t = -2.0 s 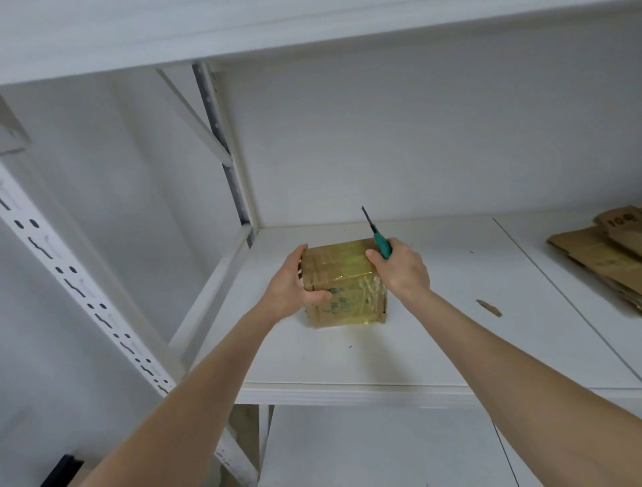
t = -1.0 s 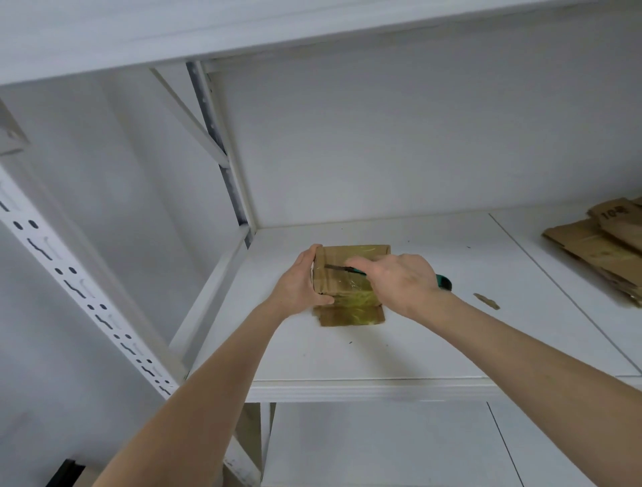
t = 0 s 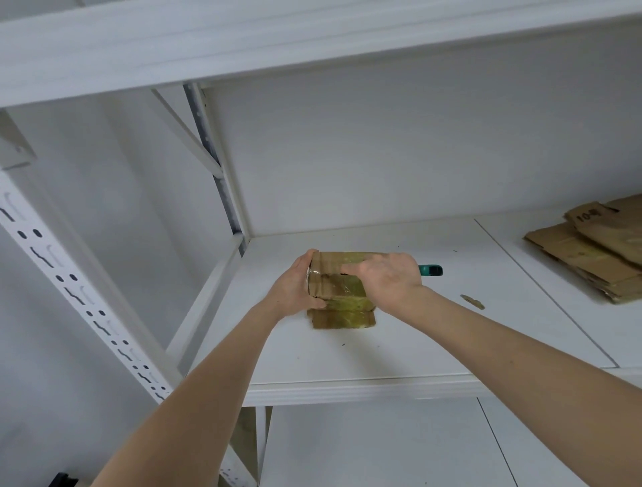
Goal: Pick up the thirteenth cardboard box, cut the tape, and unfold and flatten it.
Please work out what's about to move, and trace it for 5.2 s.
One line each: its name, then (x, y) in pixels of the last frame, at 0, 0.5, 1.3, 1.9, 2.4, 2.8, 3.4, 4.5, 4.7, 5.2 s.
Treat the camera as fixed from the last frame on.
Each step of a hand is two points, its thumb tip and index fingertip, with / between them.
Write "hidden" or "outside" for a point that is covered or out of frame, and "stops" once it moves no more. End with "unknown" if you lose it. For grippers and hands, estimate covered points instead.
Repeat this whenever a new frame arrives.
small taped cardboard box: (342, 289) (341, 290) (346, 288) (349, 287) (335, 288) (332, 291) (334, 293) (334, 293) (334, 294) (329, 291)
green utility knife: (383, 272) (414, 276) (402, 278) (412, 277) (426, 287) (383, 295) (398, 306) (398, 325) (400, 328) (410, 335)
left hand: (325, 304)/(319, 254) (324, 304)/(319, 266) (327, 303)/(323, 252) (328, 299)/(331, 255) (314, 302)/(300, 240) (333, 299)/(319, 244) (331, 304)/(320, 252) (331, 305)/(321, 252) (331, 306)/(321, 253) (332, 302)/(310, 252)
right hand: (384, 271)/(336, 263) (417, 274)/(369, 264) (393, 273)/(352, 269) (412, 278)/(368, 268) (412, 274)/(407, 269) (380, 284)/(370, 277) (395, 294)/(377, 266) (394, 310)/(372, 283) (394, 311)/(376, 283) (402, 321)/(378, 297)

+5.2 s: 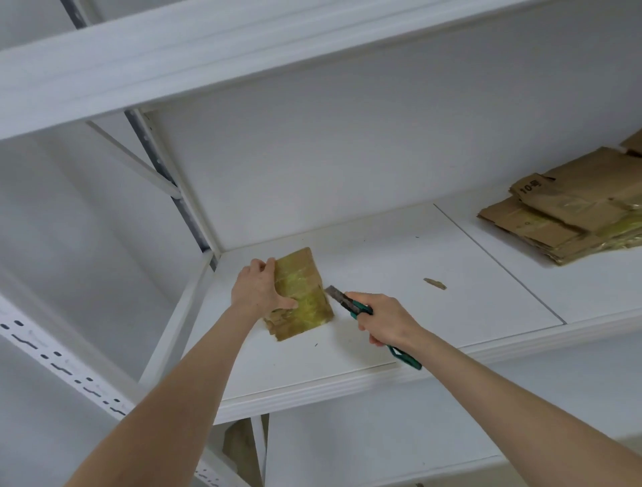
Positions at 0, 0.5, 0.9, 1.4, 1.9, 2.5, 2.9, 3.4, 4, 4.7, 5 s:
small taped cardboard box: (296, 294) (295, 291) (294, 285) (284, 277) (299, 291) (299, 294) (299, 294) (299, 294) (294, 293) (315, 291) (313, 295)
green utility knife: (373, 325) (334, 302) (334, 262) (344, 283) (351, 300) (356, 310) (357, 318) (359, 323) (449, 285) (449, 297) (449, 297)
left hand: (299, 305)/(273, 260) (275, 268)/(259, 257) (280, 288)/(270, 241) (292, 291)/(273, 239) (304, 309)/(285, 259) (306, 312)/(287, 260) (307, 312)/(290, 260) (307, 313)/(290, 260) (295, 313)/(282, 251) (316, 288)/(310, 286) (319, 286)/(304, 287)
right hand: (364, 313)/(340, 293) (312, 293)/(323, 290) (314, 256)/(325, 252) (339, 266)/(328, 247) (342, 282)/(325, 265) (343, 292)/(325, 277) (343, 298)/(327, 282) (343, 303)/(329, 284) (436, 283)/(417, 257) (316, 283)/(328, 274) (320, 289)/(326, 283)

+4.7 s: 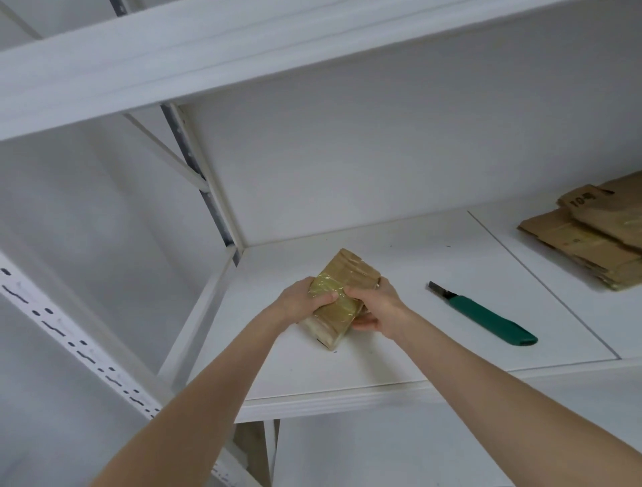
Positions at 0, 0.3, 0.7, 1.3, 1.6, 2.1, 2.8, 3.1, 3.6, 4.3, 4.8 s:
small taped cardboard box: (338, 298) (336, 302) (338, 303) (341, 304) (334, 303) (326, 308) (322, 314) (320, 317) (317, 317) (318, 314) (354, 286)
left hand: (339, 296)/(333, 293) (342, 293)/(326, 293) (349, 288)/(320, 288) (336, 281)/(326, 258) (330, 278)/(319, 241) (318, 272)/(312, 267) (324, 283)/(312, 288) (324, 292)/(312, 292) (312, 281)/(305, 291) (317, 281)/(302, 292) (337, 311)/(318, 259)
right hand: (340, 290)/(352, 281) (343, 296)/(350, 290) (351, 297)/(360, 289) (352, 295)/(362, 284) (338, 287)/(356, 280) (334, 284)/(352, 278) (327, 300)/(332, 303) (330, 305)/(329, 306) (331, 300)/(335, 293) (335, 296)/(340, 284) (411, 295)/(420, 287)

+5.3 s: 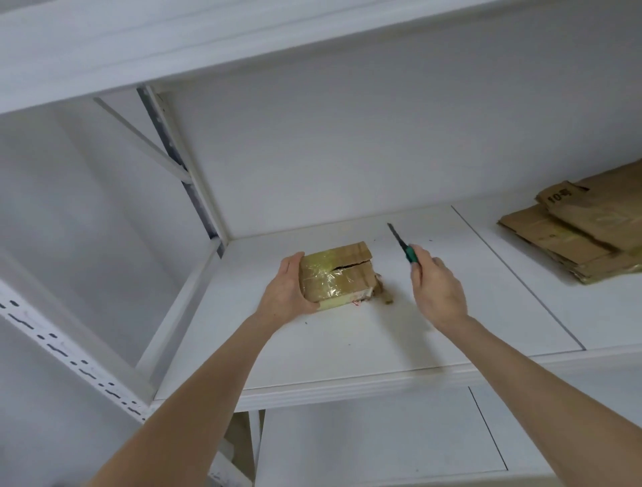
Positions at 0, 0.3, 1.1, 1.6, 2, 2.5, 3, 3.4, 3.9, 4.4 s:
small taped cardboard box: (336, 276) (330, 277) (331, 279) (324, 281) (322, 282) (326, 282) (320, 277) (319, 281) (329, 288) (305, 294)
green utility knife: (421, 271) (365, 295) (361, 283) (342, 291) (332, 293) (337, 293) (399, 283) (434, 310) (426, 329) (426, 329)
left hand: (323, 305)/(301, 251) (315, 305)/(300, 252) (307, 303)/(303, 254) (305, 307)/(297, 257) (306, 308)/(296, 260) (305, 306)/(298, 256) (297, 304)/(288, 253) (308, 311)/(286, 257) (329, 288)/(303, 281) (311, 281)/(281, 274)
right hand: (413, 264)/(411, 247) (346, 283)/(327, 273) (351, 270)/(338, 272) (332, 279)/(321, 279) (329, 281)/(322, 284) (337, 279)/(326, 279) (382, 265)/(369, 261) (438, 309)/(428, 293) (319, 290)/(321, 297) (332, 303)/(323, 305)

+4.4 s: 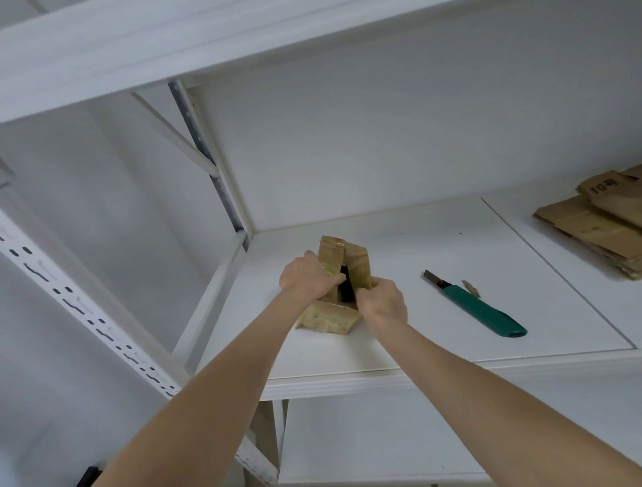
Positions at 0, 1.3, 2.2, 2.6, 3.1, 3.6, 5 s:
small taped cardboard box: (336, 285) (353, 262) (341, 273) (330, 263) (329, 259) (347, 269) (346, 278)
left hand: (341, 273)/(311, 265) (313, 242)/(321, 252) (328, 260)/(284, 261) (305, 271)/(272, 264) (314, 270)/(283, 266) (294, 255)/(303, 247) (323, 267)/(308, 258)
right hand: (363, 295)/(354, 297) (389, 264)/(380, 255) (381, 247)/(377, 251) (380, 246)/(369, 248) (370, 245)/(365, 250) (391, 241)/(376, 273) (367, 283)/(372, 271)

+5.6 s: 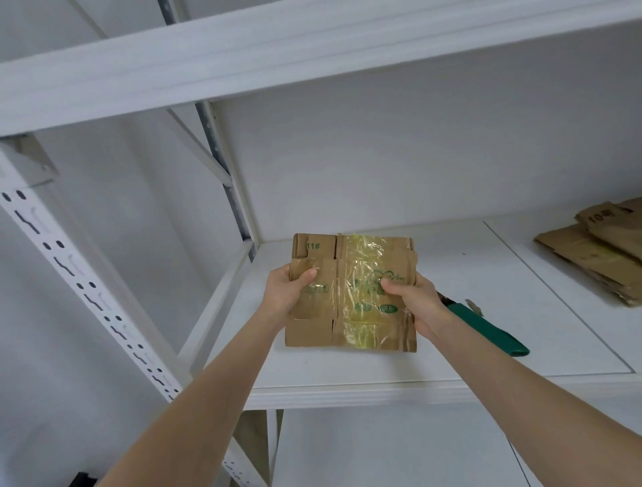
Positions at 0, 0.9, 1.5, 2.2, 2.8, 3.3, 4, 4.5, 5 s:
small taped cardboard box: (351, 292) (364, 335) (358, 337) (363, 334) (354, 314) (359, 336) (346, 285) (353, 269) (361, 260)
left hand: (314, 271)/(315, 269) (357, 327)/(344, 300) (343, 315)/(341, 292) (335, 308)/(319, 288) (314, 279)/(304, 284) (356, 320)/(347, 298) (325, 235)/(285, 242) (324, 243)/(333, 248) (322, 238)/(335, 241)
right hand: (378, 284)/(381, 276) (389, 298)/(401, 273) (353, 316)/(358, 295) (388, 314)/(410, 290) (396, 292)/(402, 280) (365, 310)/(366, 289) (375, 252)/(379, 241) (372, 233)/(379, 239) (391, 246)/(389, 249)

